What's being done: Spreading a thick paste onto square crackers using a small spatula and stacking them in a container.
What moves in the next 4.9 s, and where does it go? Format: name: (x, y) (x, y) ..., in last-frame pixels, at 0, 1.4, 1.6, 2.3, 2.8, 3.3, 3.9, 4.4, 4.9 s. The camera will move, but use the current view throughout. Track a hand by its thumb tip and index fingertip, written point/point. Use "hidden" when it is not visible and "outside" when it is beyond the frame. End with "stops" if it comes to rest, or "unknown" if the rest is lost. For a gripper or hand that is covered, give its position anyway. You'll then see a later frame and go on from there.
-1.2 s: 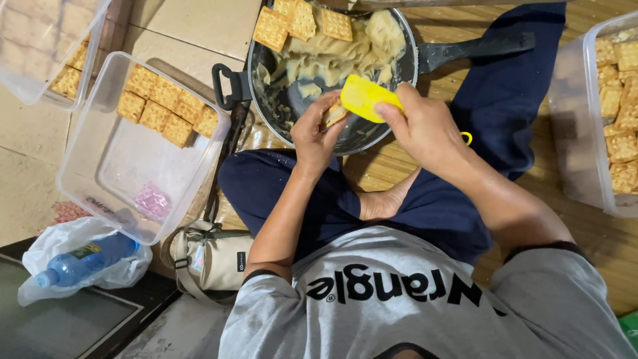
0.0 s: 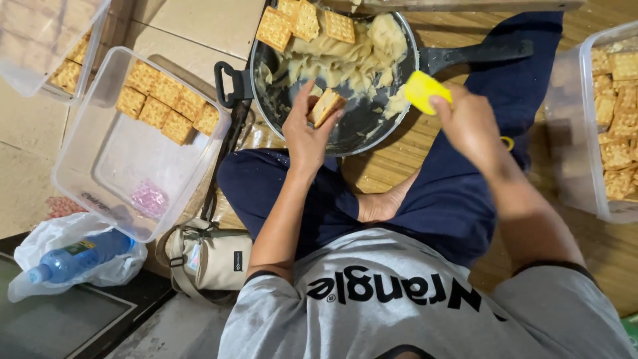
yellow spatula: (431, 96) (383, 97) (382, 98) (383, 100) (422, 98) (368, 115) (410, 86) (427, 95) (362, 116)
paste-filled square cracker sandwich: (325, 107) (337, 108) (336, 109) (339, 109) (336, 109) (334, 117) (346, 112) (328, 114) (331, 121)
left hand: (343, 113)/(311, 82) (343, 112)/(334, 98) (344, 114)/(333, 99) (348, 111)/(336, 100) (349, 120)/(324, 94) (347, 119)/(335, 101) (354, 118)/(337, 100) (343, 120)/(326, 101) (346, 122)/(335, 103)
right hand: (431, 99)/(445, 96) (386, 103)/(402, 106) (384, 106)/(402, 108) (385, 108)/(400, 110) (423, 101)/(435, 105) (376, 122)/(393, 120) (415, 90)/(428, 94) (428, 99)/(445, 100) (368, 121)/(386, 123)

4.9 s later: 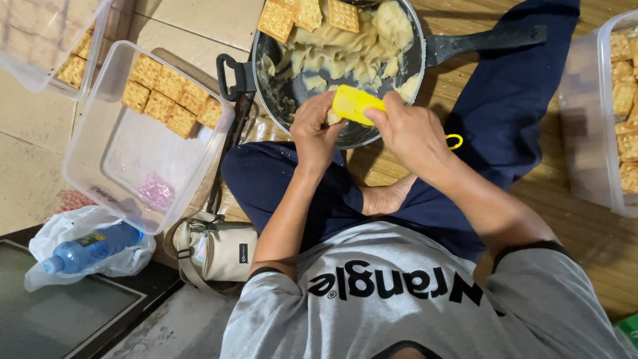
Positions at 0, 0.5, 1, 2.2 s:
yellow spatula: (365, 108) (425, 79) (415, 89) (380, 108)
paste-filled square cracker sandwich: (333, 113) (343, 111) (337, 113) (258, 104)
left hand: (349, 114)/(337, 95) (358, 118)/(341, 97) (349, 118)/(335, 101) (238, 104)/(259, 100)
right hand: (370, 112)/(390, 114) (427, 83)/(442, 89) (418, 95)/(433, 89) (392, 109)/(389, 124)

